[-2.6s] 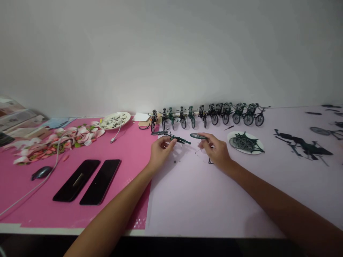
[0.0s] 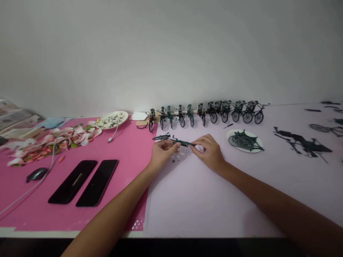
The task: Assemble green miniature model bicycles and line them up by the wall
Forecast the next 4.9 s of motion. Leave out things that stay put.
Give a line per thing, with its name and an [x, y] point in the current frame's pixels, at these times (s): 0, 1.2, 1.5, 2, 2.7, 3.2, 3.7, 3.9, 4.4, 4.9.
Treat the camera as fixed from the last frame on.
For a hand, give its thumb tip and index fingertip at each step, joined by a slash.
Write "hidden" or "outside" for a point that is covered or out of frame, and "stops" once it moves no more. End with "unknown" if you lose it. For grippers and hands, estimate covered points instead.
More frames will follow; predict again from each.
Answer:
miniature spoked bicycle wheel: [188, 144] [187, 146] [188, 146] [188, 146] [190, 145] [188, 146] [184, 146] [181, 144] stops
left hand: [181, 143]/[175, 145] [182, 144]/[175, 144] [183, 145]/[176, 145] [184, 145]/[177, 145] [182, 143]/[180, 141] [188, 145]/[185, 144] [184, 144]/[181, 140] [181, 142]/[176, 137] stops
right hand: [191, 146]/[190, 146] [186, 155]/[186, 143] [186, 154]/[186, 146] [189, 150]/[189, 144] [192, 147]/[191, 149] [192, 149]/[188, 153] [193, 147]/[184, 149] [200, 144]/[186, 143] [199, 147]/[198, 152] [201, 156]/[200, 157]

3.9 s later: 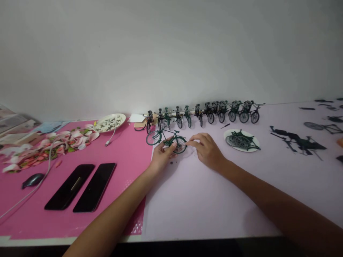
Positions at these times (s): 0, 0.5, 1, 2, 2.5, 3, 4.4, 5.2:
green miniature bicycle frame: [167, 139] [165, 140] [166, 139] [167, 139] [167, 140] [166, 138] [170, 136] [178, 137]
left hand: [178, 143]/[174, 138] [177, 143]/[171, 137] [177, 143]/[172, 137] [179, 146]/[175, 139] [179, 147]/[175, 137] [176, 143]/[170, 139] [174, 143]/[172, 139] [179, 148]/[177, 145]
right hand: [197, 144]/[184, 144] [197, 148]/[196, 153] [199, 156]/[198, 158] [187, 149]/[189, 143] [186, 148]/[186, 147] [185, 148]/[185, 149] [185, 151]/[184, 151] [187, 151]/[182, 147]

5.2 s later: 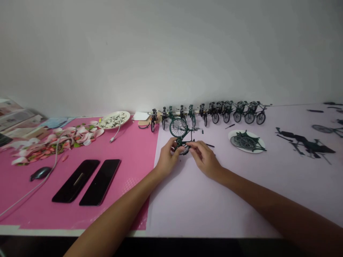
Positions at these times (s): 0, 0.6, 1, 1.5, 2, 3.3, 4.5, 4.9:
right hand: [191, 150]/[186, 146] [191, 150]/[184, 146] [190, 151]/[183, 148] [190, 151]/[183, 149] [190, 151]/[184, 150] [191, 149]/[185, 148] [190, 149]/[193, 151] [191, 150]/[193, 151]

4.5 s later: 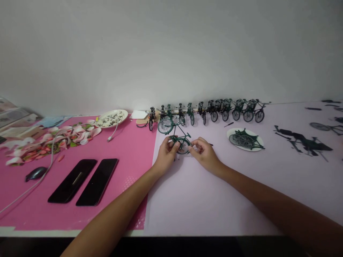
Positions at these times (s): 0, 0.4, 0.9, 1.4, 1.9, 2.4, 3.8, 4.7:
green miniature bicycle frame: [175, 134] [175, 134] [185, 139] [189, 138] [183, 137] [170, 134] [172, 136] [175, 141]
miniature spoked bicycle wheel: [183, 146] [183, 146] [189, 152] [190, 154] [188, 151] [180, 143] [182, 143] [184, 143]
left hand: [181, 142]/[178, 138] [182, 142]/[177, 138] [188, 149]/[186, 143] [189, 151]/[187, 145] [189, 148]/[183, 145] [180, 140]/[172, 139] [183, 143]/[176, 142] [185, 146]/[181, 144]
right hand: [188, 148]/[191, 149] [189, 149]/[192, 150] [188, 148]/[189, 145] [190, 149]/[192, 149] [193, 144]/[190, 142] [195, 140]/[191, 138] [191, 145]/[192, 146] [191, 144]/[193, 147]

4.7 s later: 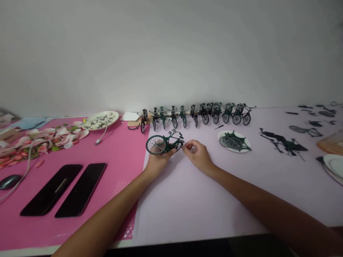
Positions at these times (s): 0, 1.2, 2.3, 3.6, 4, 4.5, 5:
green miniature bicycle frame: [167, 143] [168, 141] [167, 137] [165, 137] [167, 138] [170, 139] [170, 138]
right hand: [183, 147]/[185, 149] [179, 148]/[182, 155] [183, 146]/[184, 147] [191, 145]/[192, 147] [187, 145]/[185, 148] [181, 150]/[180, 153] [181, 151]/[180, 153]

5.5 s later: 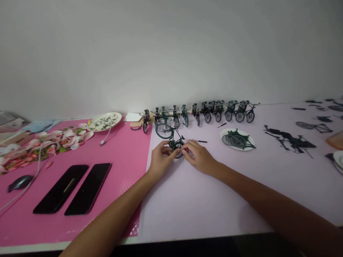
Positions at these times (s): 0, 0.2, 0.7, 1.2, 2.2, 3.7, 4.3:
right hand: [184, 151]/[182, 153] [184, 152]/[182, 155] [183, 154]/[183, 156] [183, 153]/[186, 157] stops

